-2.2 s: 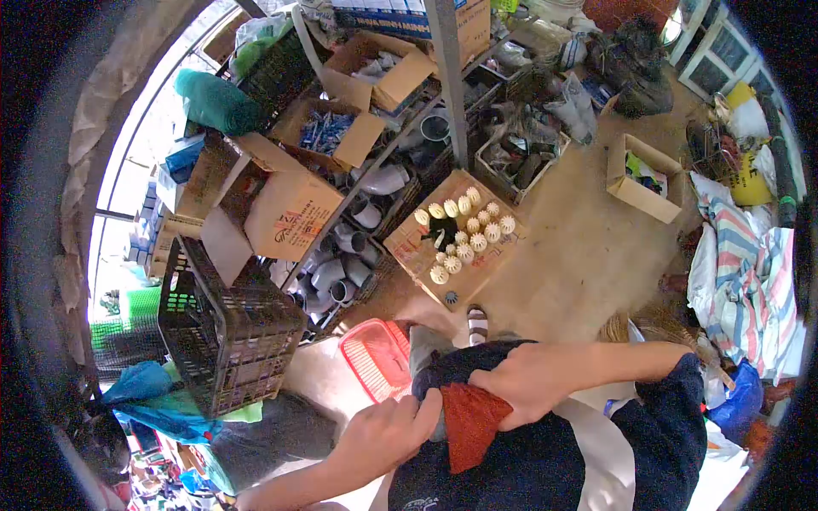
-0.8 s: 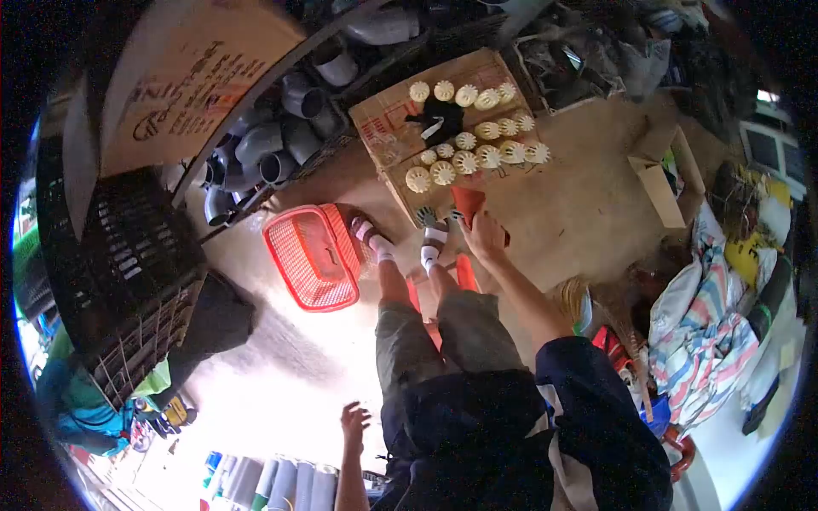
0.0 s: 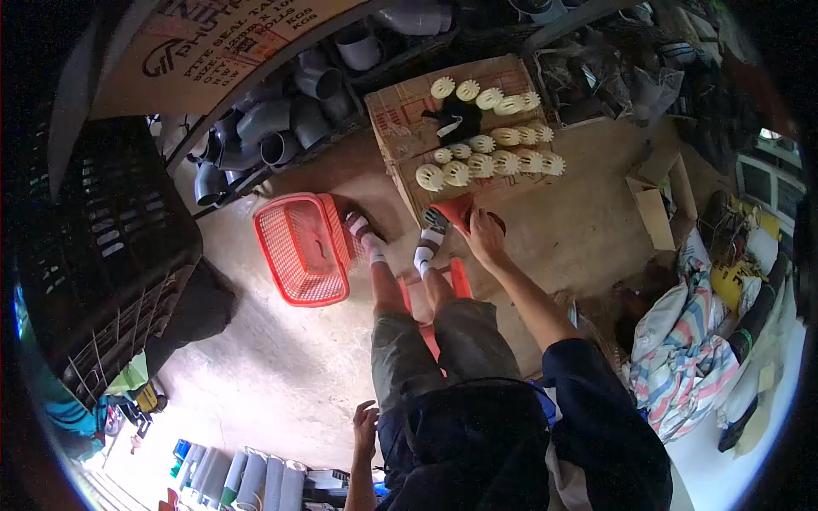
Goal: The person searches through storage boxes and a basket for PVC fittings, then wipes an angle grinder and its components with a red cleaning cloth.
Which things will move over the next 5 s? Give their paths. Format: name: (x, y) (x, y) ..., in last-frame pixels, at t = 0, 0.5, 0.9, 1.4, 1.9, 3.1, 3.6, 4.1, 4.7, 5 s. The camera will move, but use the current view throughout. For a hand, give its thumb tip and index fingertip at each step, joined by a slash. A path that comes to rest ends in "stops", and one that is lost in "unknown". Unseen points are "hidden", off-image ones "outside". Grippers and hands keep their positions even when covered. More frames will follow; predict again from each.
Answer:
red cleaning cloth: (458, 211) (501, 235) (531, 282) (574, 455) (502, 472) (520, 408) (565, 448) (587, 510) (621, 449) (624, 478)
left hand: (375, 410)/(375, 403) (360, 406)/(360, 396) (376, 372)/(370, 349) outside outside (201, 423)/(203, 392) (253, 446)/(233, 405) outside (288, 473)/(266, 447) outside
right hand: (458, 224)/(475, 209) (496, 241)/(509, 230) (541, 306)/(547, 266) (631, 397)/(609, 361) (555, 390)/(483, 391) (686, 343)/(684, 318) (705, 396)/(718, 377) (732, 370)/(727, 358) (739, 373)/(745, 358) (737, 352)/(735, 348)

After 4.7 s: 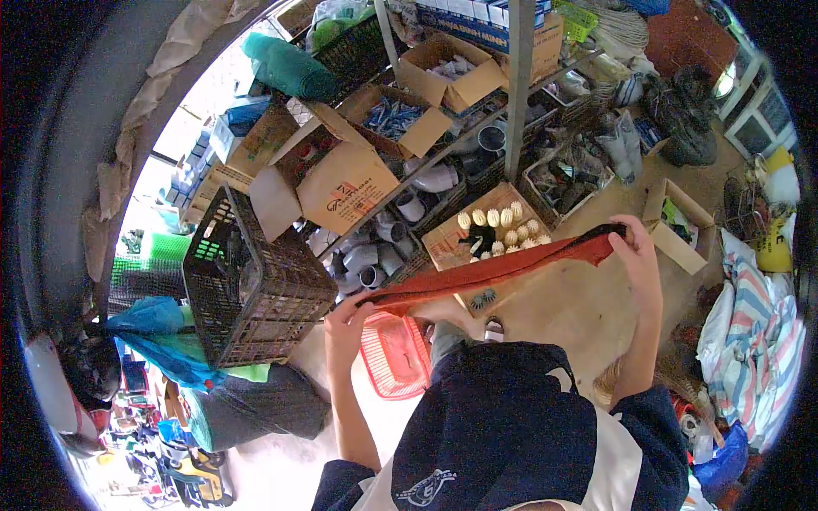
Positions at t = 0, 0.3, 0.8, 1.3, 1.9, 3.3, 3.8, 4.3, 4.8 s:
red cleaning cloth: (486, 271) (488, 276) (486, 268) (479, 280) (470, 293) (460, 297) (485, 288) (486, 306) (485, 318)
left hand: (370, 307)/(367, 293) (342, 293)/(348, 290) (345, 279)/(356, 280) (423, 292)/(425, 291) (465, 300)/(465, 291) (388, 296)/(395, 289) (425, 255)/(428, 248) (448, 312)/(451, 297) (461, 341)/(459, 321)
right hand: (611, 234)/(612, 224) (623, 232)/(624, 233) (616, 230)/(612, 227) (540, 265)/(539, 262) (488, 309)/(474, 291) (525, 295)/(522, 277) (533, 250)/(532, 237) (520, 313)/(514, 294) (523, 330)/(511, 314)

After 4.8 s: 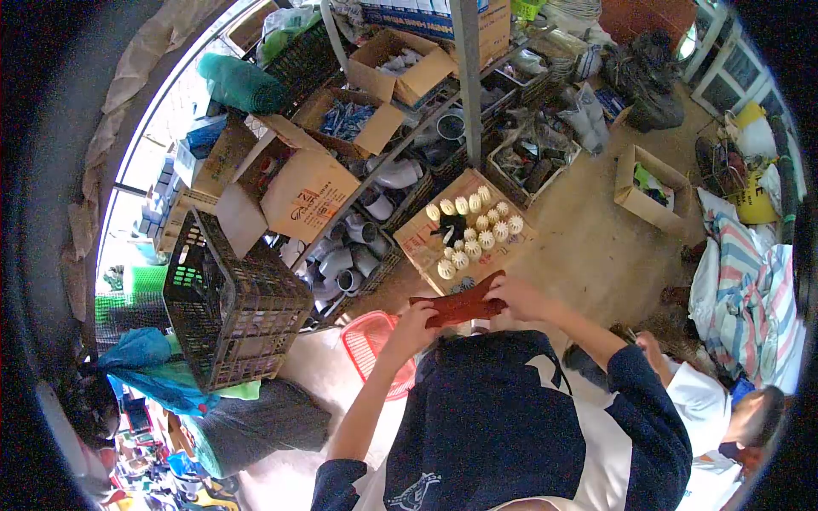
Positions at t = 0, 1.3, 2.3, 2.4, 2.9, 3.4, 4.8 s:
red cleaning cloth: (460, 305) (377, 370) (302, 435) (300, 434) (271, 452) (280, 413) hidden
left hand: (439, 332)/(435, 312) (341, 387)/(333, 372) (295, 457)/(297, 449) (296, 459)/(300, 451) (273, 458)/(274, 453) (282, 438)/(271, 433) (200, 297)/(198, 300)
right hand: (501, 313)/(487, 298) (422, 349)/(407, 338) (292, 406)/(280, 395) (293, 408)/(280, 398) (284, 462)/(264, 451) (279, 396)/(283, 399) (314, 307)/(330, 296)

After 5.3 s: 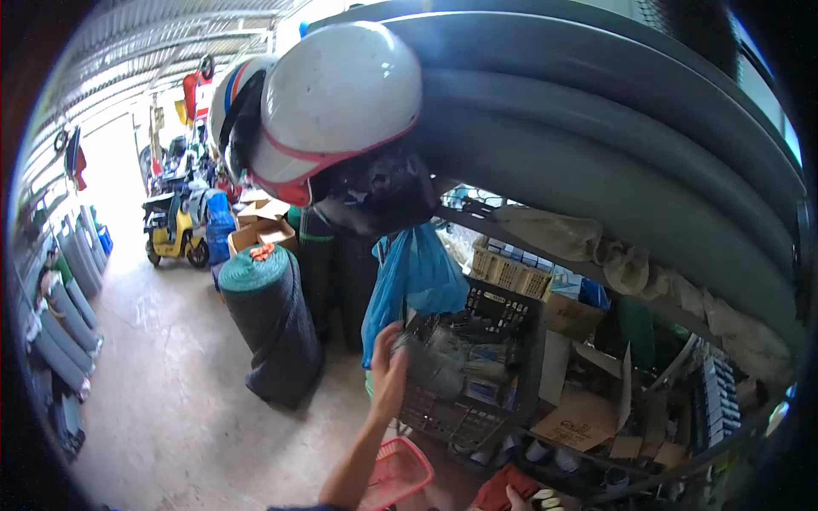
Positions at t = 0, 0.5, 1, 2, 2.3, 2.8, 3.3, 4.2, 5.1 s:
red cleaning cloth: (504, 488) (412, 481) (448, 486) (478, 471) (505, 459) (500, 463) (484, 460) (476, 470) (478, 464)
grey slotted PVC foot valve: (428, 365) (400, 451) (424, 452) (451, 457) (475, 473) (476, 465) (458, 472) (448, 451) (420, 464)
left hand: (405, 344)/(403, 331) (387, 441)/(402, 442) (397, 416)/(413, 406) (449, 425)/(451, 414) (472, 443)/(480, 430) (469, 439)/(478, 423) (446, 448)/(454, 435) (435, 429)/(430, 408) (390, 416)/(400, 419)
right hand: (511, 476)/(502, 477) (414, 499)/(421, 466) (440, 498)/(457, 459) (464, 487)/(483, 448) (491, 467)/(509, 434) (477, 484)/(508, 443) (468, 468)/(492, 435) (447, 482)/(461, 454) (448, 479)/(459, 444)

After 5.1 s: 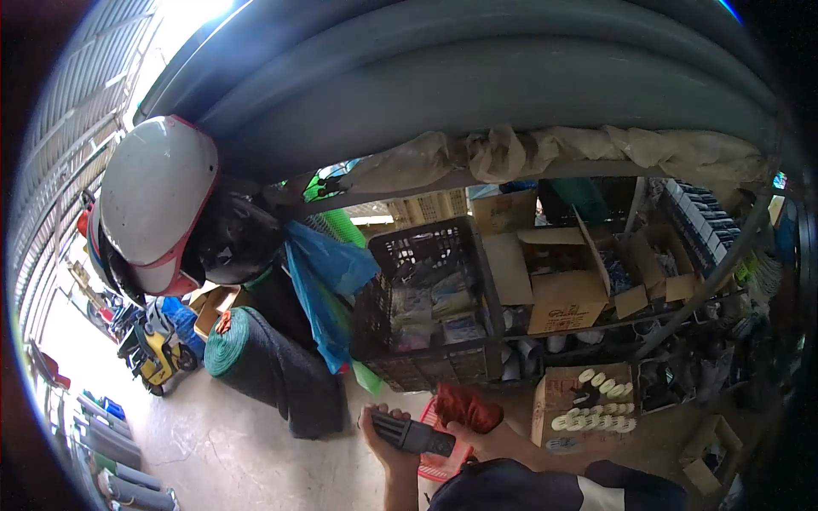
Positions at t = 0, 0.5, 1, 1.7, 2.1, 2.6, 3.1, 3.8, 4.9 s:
red cleaning cloth: (468, 409) (437, 441) (481, 443) (505, 428) (525, 443) (534, 456) (504, 408) (500, 415) (501, 425)
grey slotted PVC foot valve: (413, 436) (399, 425) (444, 433) (477, 403) (503, 403) (508, 408) (479, 387) (475, 403) (480, 400)
left hand: (360, 411)/(373, 407) (368, 406)/(384, 404) (430, 415)/(433, 405) (468, 377)/(468, 376) (483, 369)/(494, 366) (483, 352)/(496, 359) (497, 368)/(485, 367) (473, 377)/(462, 374) (453, 373)/(472, 364)
right hand: (446, 436)/(443, 398) (448, 477)/(423, 427) (474, 458)/(451, 444) (487, 436)/(486, 410) (522, 438)/(496, 435) (519, 430)/(490, 436) (488, 431)/(500, 386) (487, 400)/(485, 396) (495, 409)/(493, 391)

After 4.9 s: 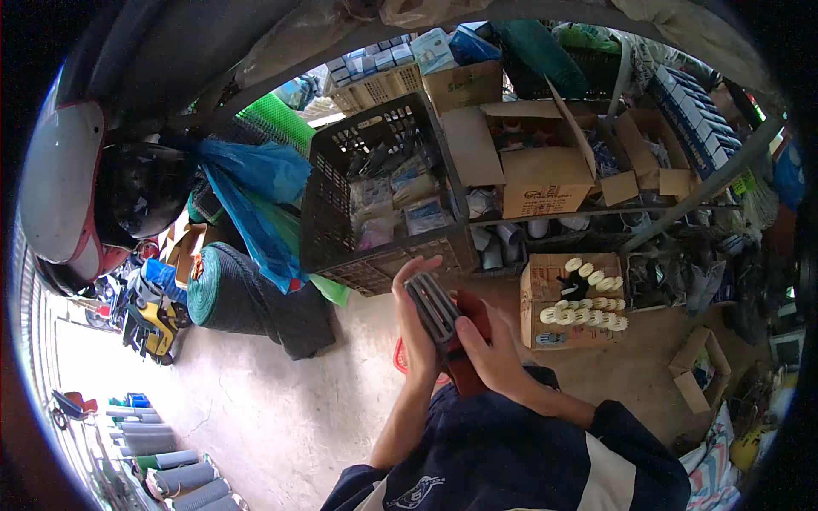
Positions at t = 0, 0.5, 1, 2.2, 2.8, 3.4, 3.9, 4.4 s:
red cleaning cloth: (469, 342) (457, 301) (439, 317) (426, 346) (437, 346) (435, 336) (452, 308) (442, 339)
grey slotted PVC foot valve: (436, 314) (439, 331) (418, 316) (407, 310) (412, 313) (408, 309) (436, 340) (411, 312)
left hand: (395, 283)/(422, 266) (422, 311)/(439, 290) (396, 312)/(410, 289) (386, 308)/(400, 285) (377, 298)/(397, 274) (375, 299)/(399, 273) (408, 304)/(422, 284) (377, 289)/(399, 270)
right hand: (457, 323)/(457, 298) (456, 289)/(470, 240) (438, 307)/(430, 280) (420, 329)/(437, 297) (420, 347)/(447, 305) (422, 322)/(445, 291) (444, 290)/(474, 262) (426, 336)/(453, 304)

